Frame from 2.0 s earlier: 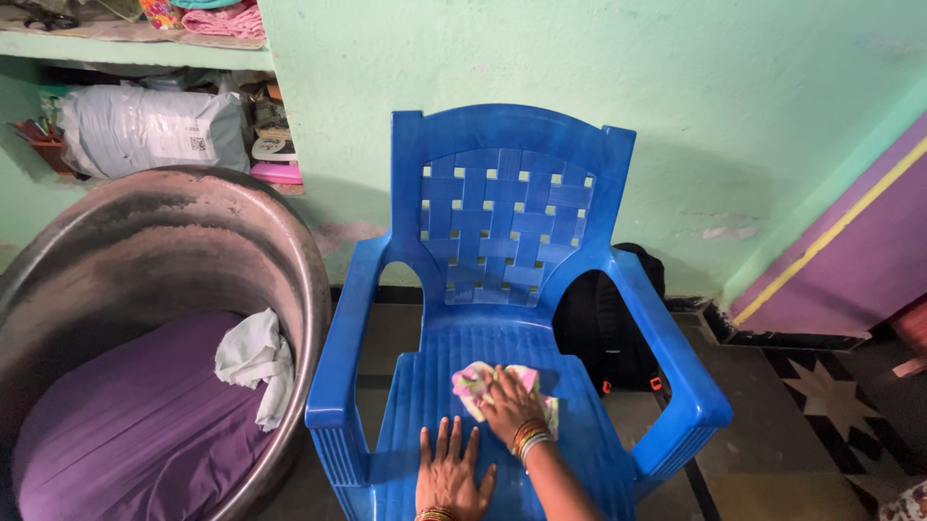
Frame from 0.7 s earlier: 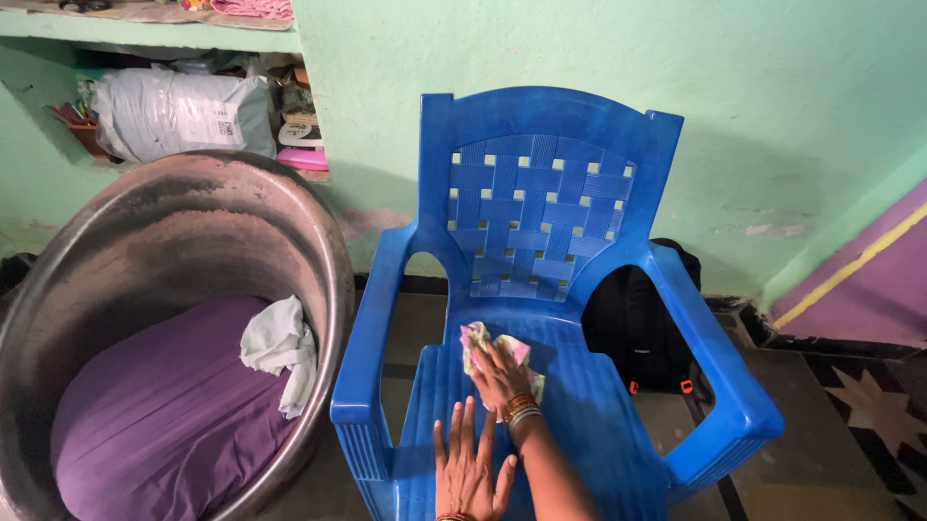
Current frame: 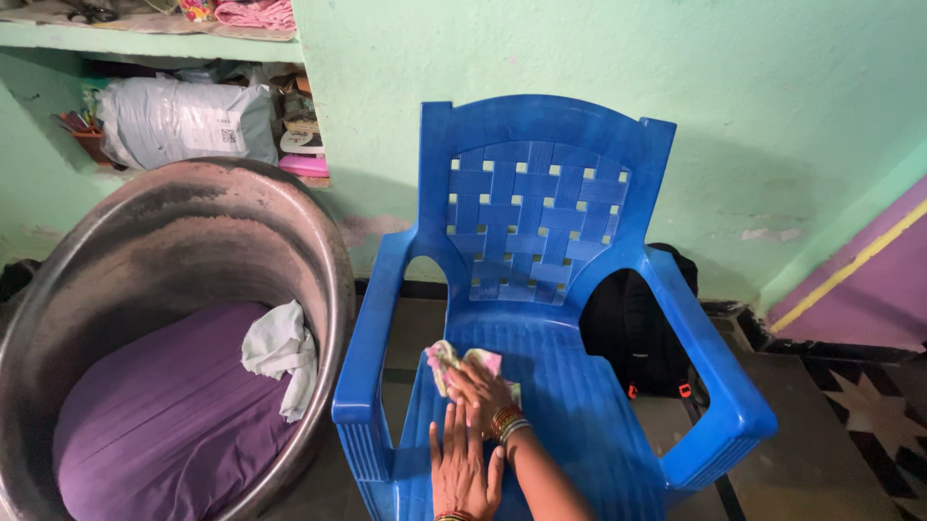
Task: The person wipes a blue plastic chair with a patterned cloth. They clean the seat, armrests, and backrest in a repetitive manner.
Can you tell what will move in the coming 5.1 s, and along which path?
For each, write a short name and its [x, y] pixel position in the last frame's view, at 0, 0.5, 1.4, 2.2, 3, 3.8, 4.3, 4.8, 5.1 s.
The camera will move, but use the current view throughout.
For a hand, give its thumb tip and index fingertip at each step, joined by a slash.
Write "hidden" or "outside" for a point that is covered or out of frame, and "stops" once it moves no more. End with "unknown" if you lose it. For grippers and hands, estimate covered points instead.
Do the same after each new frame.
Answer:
pink, white and green patterned cloth: [466, 370] [546, 356] [575, 359] [610, 389] [595, 407] [486, 405] [590, 428] [576, 442] [617, 447]
right hand: [458, 410]/[451, 368] [519, 363]/[528, 338] [545, 362]/[559, 338] [575, 421]/[576, 374] [561, 397]/[584, 379] [464, 438]/[463, 406] [575, 440]/[580, 421] [557, 453]/[562, 436] [600, 454]/[611, 433]

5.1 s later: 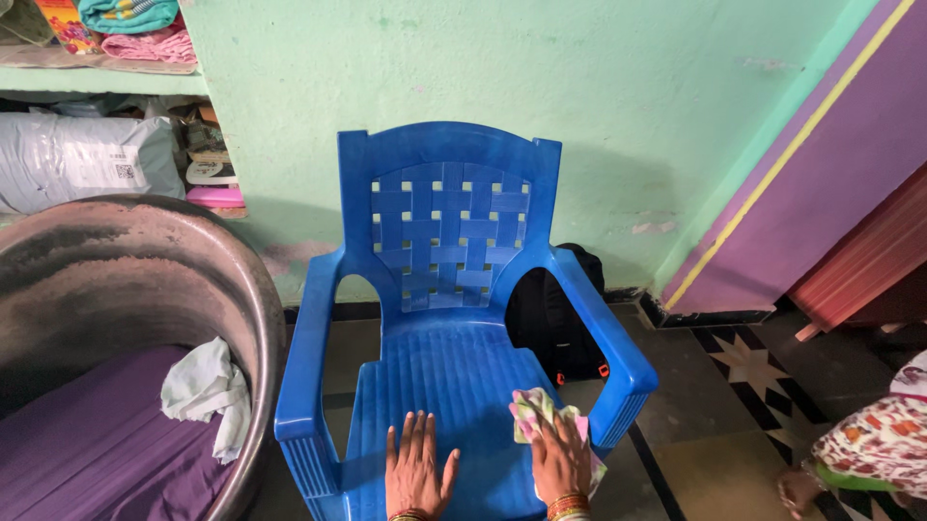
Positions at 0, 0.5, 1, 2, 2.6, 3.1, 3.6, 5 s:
pink, white and green patterned cloth: [552, 428] [558, 435] [553, 423] [626, 333] [617, 344] [610, 372] [593, 356] [579, 324]
left hand: [454, 451]/[426, 414] [463, 459]/[445, 426] [479, 482]/[470, 442] [500, 485]/[490, 449] [509, 488]/[483, 462] [502, 498]/[460, 475] [511, 491]/[465, 476] [626, 418]/[610, 410]
right hand: [537, 437]/[546, 417] [535, 441]/[551, 420] [528, 427]/[541, 406] [608, 341]/[612, 314] [601, 358]/[618, 322] [595, 387]/[626, 349] [582, 362]/[600, 320] [576, 326]/[589, 296]

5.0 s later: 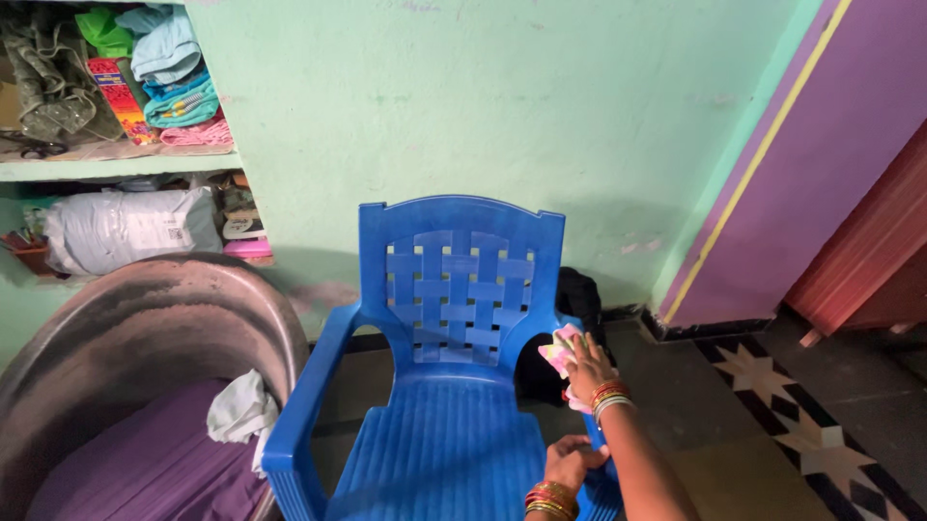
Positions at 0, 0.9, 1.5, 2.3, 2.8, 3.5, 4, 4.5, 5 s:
pink, white and green patterned cloth: [568, 357] [565, 340] [557, 329] [559, 331] [563, 344] [562, 359] [569, 370] [569, 373] [569, 382]
left hand: [607, 446]/[595, 438] [600, 456]/[605, 449] [605, 452]/[601, 447] [610, 452]/[603, 450] [611, 447]/[601, 451] [606, 452]/[599, 454] [610, 444]/[600, 446] [615, 487]/[604, 459] [609, 496]/[590, 457]
right hand: [565, 360]/[576, 331] [564, 344]/[574, 319] [552, 334]/[560, 308] [557, 334]/[562, 308] [562, 354]/[564, 326] [570, 375]/[558, 338] [578, 389]/[561, 363] [578, 392]/[563, 368] [572, 394]/[567, 386]

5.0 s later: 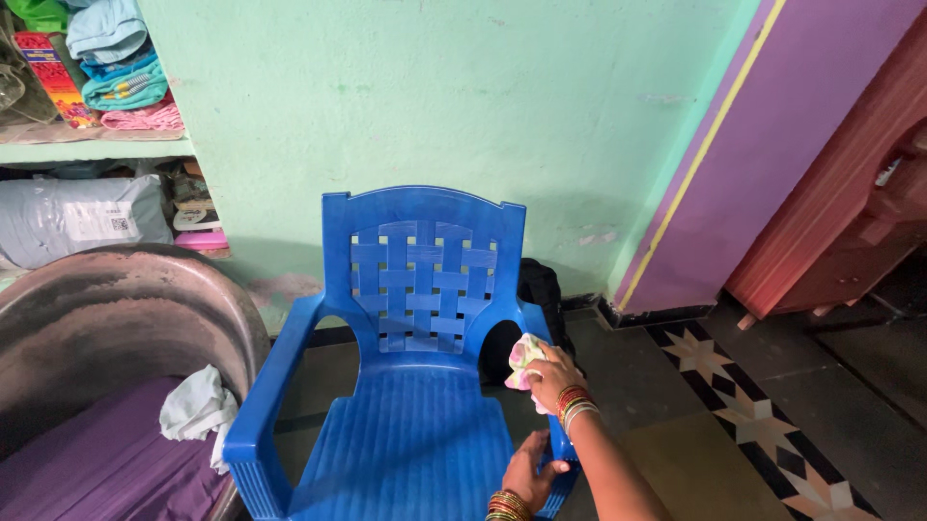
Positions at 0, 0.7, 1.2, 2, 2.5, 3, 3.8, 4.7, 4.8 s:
pink, white and green patterned cloth: [530, 365] [542, 385] [549, 385] [547, 377] [550, 384] [546, 360] [552, 375] [554, 363] [555, 360]
left hand: [567, 467]/[550, 433] [568, 460]/[548, 419] [560, 462]/[551, 424] [558, 460]/[551, 425] [562, 460]/[557, 423] [557, 460]/[544, 425] [509, 486]/[488, 457] [454, 515]/[461, 460] outside/[462, 463]
right hand: [533, 375]/[529, 369] [539, 402]/[540, 389] [540, 401]/[544, 393] [542, 387]/[554, 367] [548, 405]/[557, 381] [546, 378]/[551, 352] [550, 399]/[559, 377] [552, 380]/[559, 363] [555, 378]/[560, 360]

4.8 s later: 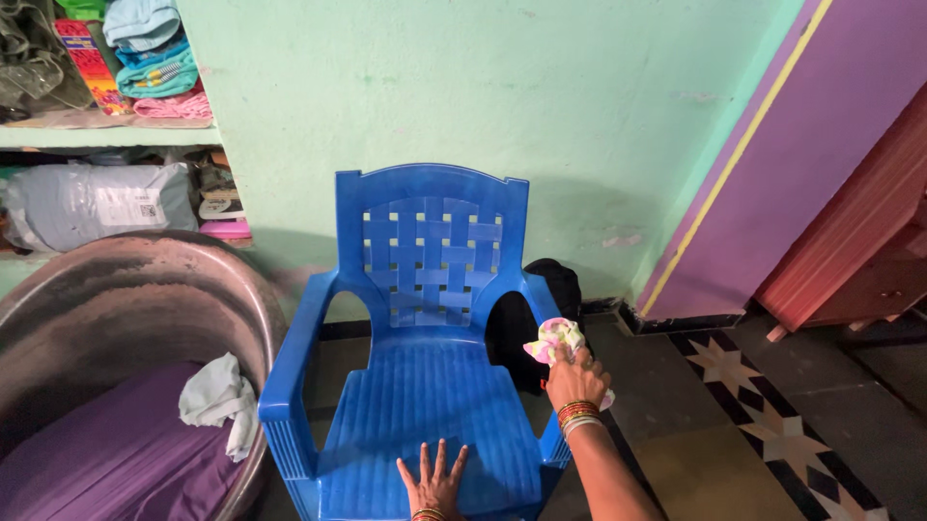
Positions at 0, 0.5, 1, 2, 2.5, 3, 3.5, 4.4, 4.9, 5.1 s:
pink, white and green patterned cloth: [559, 346] [555, 344] [569, 372] [556, 416] [561, 415] [554, 405] stops
left hand: outside/[463, 448] outside/[470, 441] outside/[471, 444] [484, 517]/[473, 439] [511, 450]/[488, 429] [539, 435]/[532, 417] [541, 433]/[536, 416] [545, 438]/[536, 418] [546, 435]/[528, 405] [547, 436]/[528, 406]
right hand: [558, 363]/[564, 347] [555, 362]/[562, 347] [560, 401]/[576, 384] [536, 438]/[546, 418] [542, 431]/[547, 419] [542, 420]/[579, 406] stops

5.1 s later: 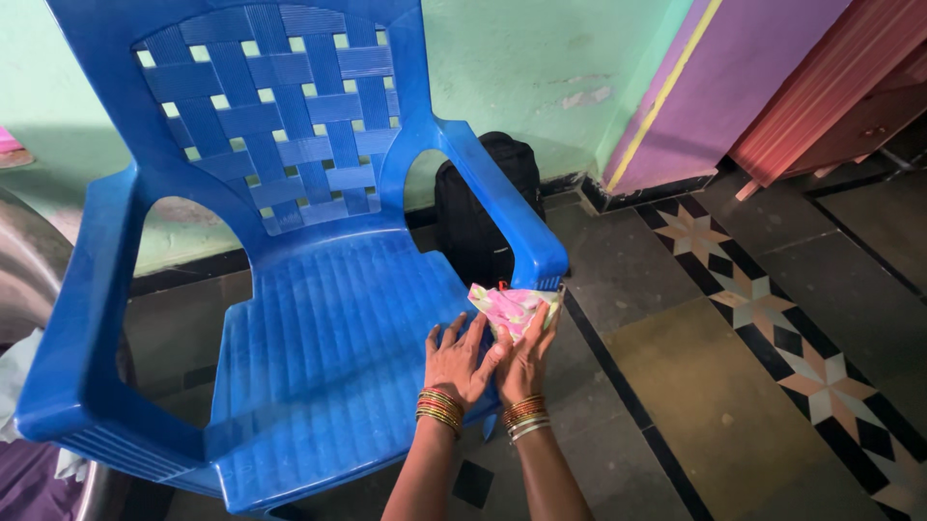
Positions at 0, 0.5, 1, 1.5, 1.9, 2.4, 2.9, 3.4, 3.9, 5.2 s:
pink, white and green patterned cloth: [514, 310] [519, 308] [521, 331] [532, 343] [532, 353] [530, 349] [535, 342] [530, 361] [539, 343] [537, 350]
right hand: [500, 327]/[548, 300] [502, 322]/[557, 299] [515, 344]/[547, 315] [517, 351]/[538, 326] [512, 362]/[527, 339] [521, 350]/[536, 331] [517, 349]/[524, 332] [508, 349]/[501, 344] [527, 349]/[515, 340] [530, 336]/[522, 339]

